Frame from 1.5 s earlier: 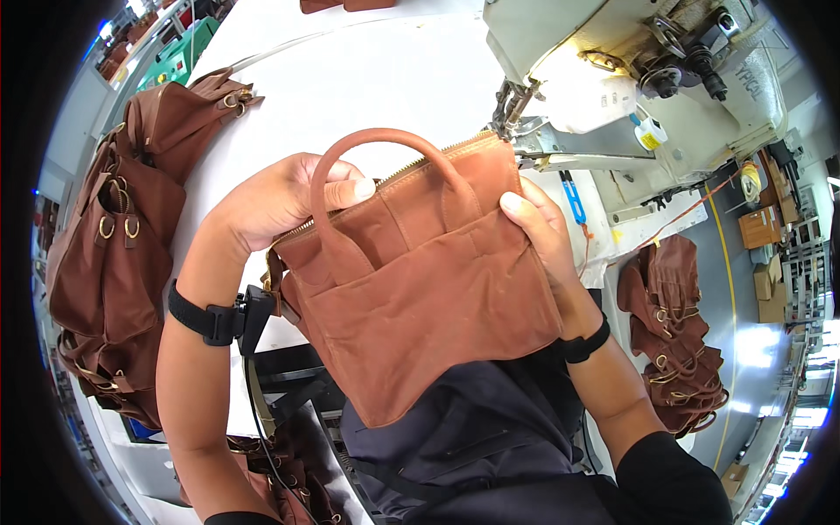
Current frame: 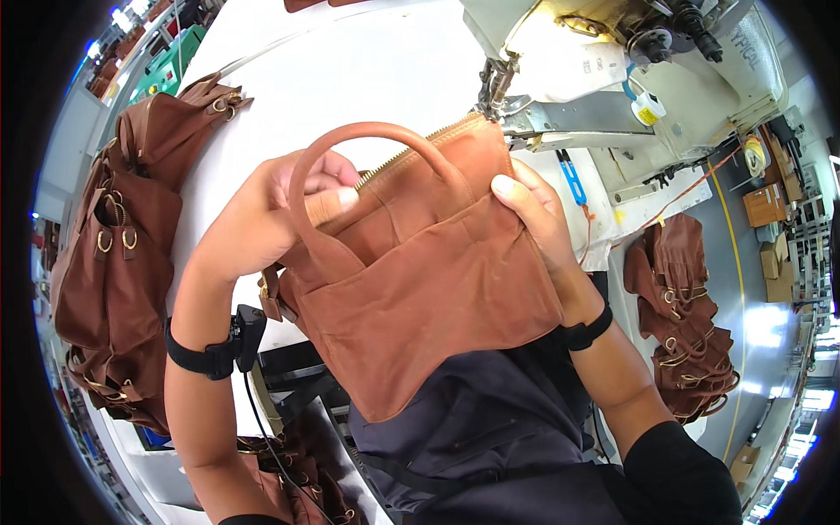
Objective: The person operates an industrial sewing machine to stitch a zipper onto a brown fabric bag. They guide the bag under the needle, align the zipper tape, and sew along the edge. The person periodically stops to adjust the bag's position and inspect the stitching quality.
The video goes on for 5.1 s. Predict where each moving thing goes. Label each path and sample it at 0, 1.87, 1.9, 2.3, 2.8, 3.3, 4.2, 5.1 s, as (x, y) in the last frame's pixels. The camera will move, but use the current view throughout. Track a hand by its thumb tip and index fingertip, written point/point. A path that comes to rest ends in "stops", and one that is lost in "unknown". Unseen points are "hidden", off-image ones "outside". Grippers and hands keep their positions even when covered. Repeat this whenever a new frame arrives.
brown zippered bag with loop handles: (415, 266) (420, 270) (418, 269) (414, 269) (411, 271) (396, 271) (415, 260) (416, 261)
left hand: (351, 207)/(349, 192) (354, 169)/(334, 211) (360, 168)/(336, 212) (343, 180)/(343, 202) (317, 221)/(322, 215) (323, 194)/(335, 200) (319, 198)/(327, 198) (329, 196)/(332, 198)
right hand: (497, 179)/(470, 158) (499, 177)/(474, 157) (499, 177)/(474, 157) (499, 184)/(474, 159) (520, 197)/(517, 169) (376, 231)/(368, 241) (347, 217)/(343, 261) (344, 216)/(350, 262)

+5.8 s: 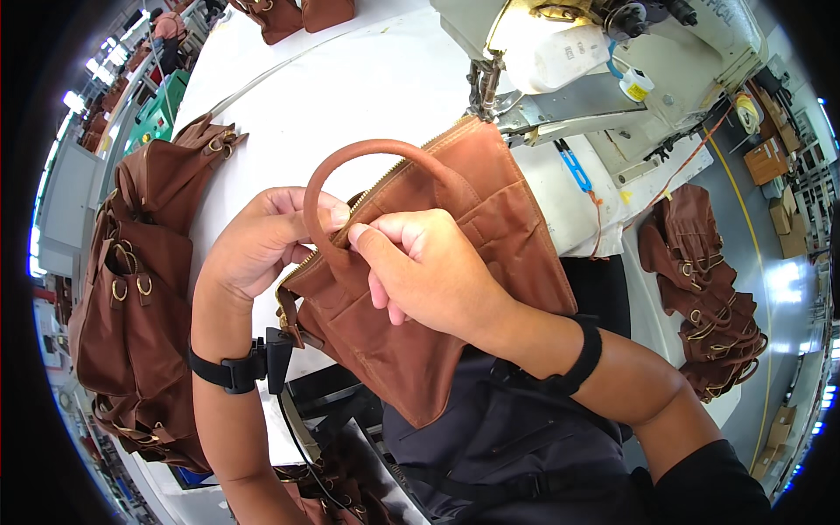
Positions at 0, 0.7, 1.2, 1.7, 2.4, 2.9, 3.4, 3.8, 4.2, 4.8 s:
left hand: (337, 214)/(345, 214) (339, 214)/(344, 213) (345, 214)/(349, 218) (341, 211)/(348, 211) (345, 206)/(351, 209) (345, 205)/(351, 209) (344, 203)/(351, 209) (346, 201)/(353, 207) stops
right hand: (357, 231)/(369, 283) (361, 233)/(370, 284) (364, 231)/(373, 282) (363, 229)/(358, 266) (367, 227)/(375, 279) (368, 226)/(374, 275) (374, 220)/(379, 269) (367, 221)/(362, 256) (366, 217)/(361, 252) (370, 216)/(367, 250)

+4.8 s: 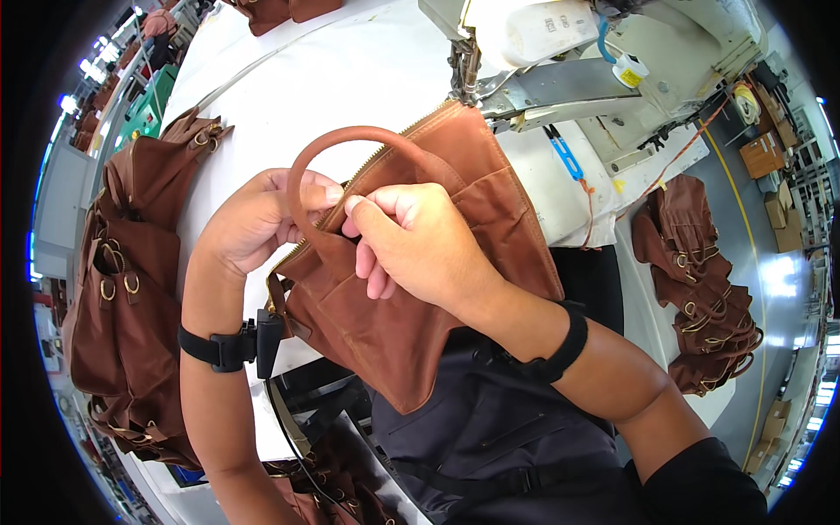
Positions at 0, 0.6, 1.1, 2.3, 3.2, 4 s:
brown zippered bag with loop handles: (420, 255) (428, 257) (415, 269) (414, 277) (407, 257) (439, 266)
left hand: (331, 189)/(340, 194) (328, 196)/(331, 189) (336, 190)/(345, 199) (240, 242)/(243, 223) (295, 386)/(274, 363) (439, 163)/(418, 138)
right hand: (351, 206)/(349, 241) (381, 271)/(377, 246) (380, 306)/(372, 278) (469, 277)/(453, 232) (468, 169)/(442, 165) (483, 159)/(450, 155)

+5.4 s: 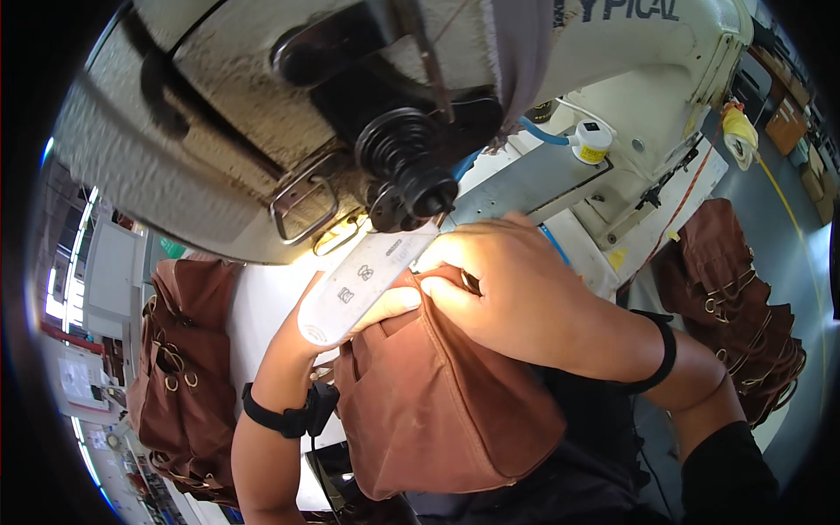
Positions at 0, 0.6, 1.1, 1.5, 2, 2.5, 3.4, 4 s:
brown zippered bag with loop handles: (440, 391) (435, 390) (429, 386) (433, 385) (438, 385) (442, 383) (367, 368) (345, 326)
left hand: (413, 291)/(403, 290) (425, 299)/(419, 218) (408, 294)/(408, 230) (408, 292)/(403, 209) (416, 287)/(409, 226) (404, 289)/(400, 225) (327, 298)/(320, 279) (406, 340)/(388, 282)
right hand: (434, 285)/(439, 270) (442, 252)/(448, 244) (436, 250)/(453, 251) (449, 243)/(459, 254) (436, 257)/(450, 247) (436, 250)/(447, 245) (459, 309)/(455, 284) (427, 267)/(444, 321)

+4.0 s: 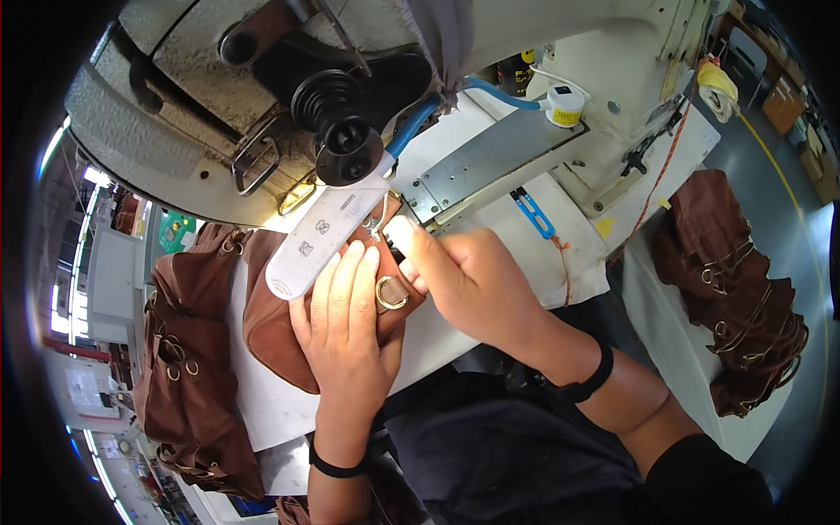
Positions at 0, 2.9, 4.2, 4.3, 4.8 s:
brown zippered bag with loop handles: (328, 299) (330, 304) (320, 286) (319, 282) (326, 277)
left hand: (392, 314)/(368, 254) (391, 292)/(380, 283) (364, 250)/(361, 250) (367, 245)/(363, 245) (358, 248)/(346, 230)
right hand: (399, 234)/(423, 290) (417, 291)/(390, 272) (423, 256)/(416, 251) (423, 246)/(414, 245) (414, 281)/(405, 257)

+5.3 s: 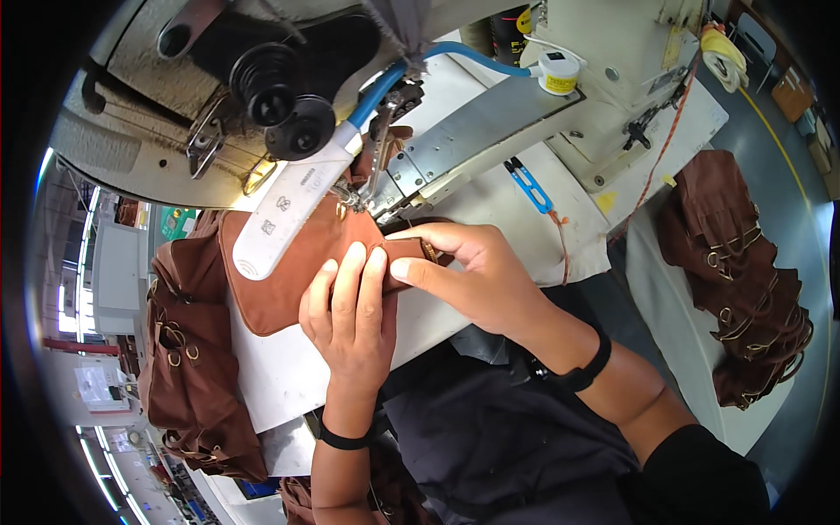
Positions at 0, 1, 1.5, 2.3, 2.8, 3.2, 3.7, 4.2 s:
brown zippered bag with loop handles: (322, 256) (306, 247) (303, 235) (306, 232) (306, 239) (301, 237) stops
left hand: (391, 283)/(373, 253) (370, 281)/(356, 230) (370, 268)/(365, 226) (360, 260)/(367, 225) (369, 267)/(373, 226) (366, 266)/(371, 224) (363, 269)/(366, 224) (365, 272)/(362, 228)
right hand: (401, 272)/(385, 256) (400, 227)/(409, 232) (413, 188)/(427, 186) (405, 171)/(395, 181) (396, 196)/(407, 182) (398, 194)/(403, 177) (389, 189)/(396, 178) (398, 189)/(401, 177)

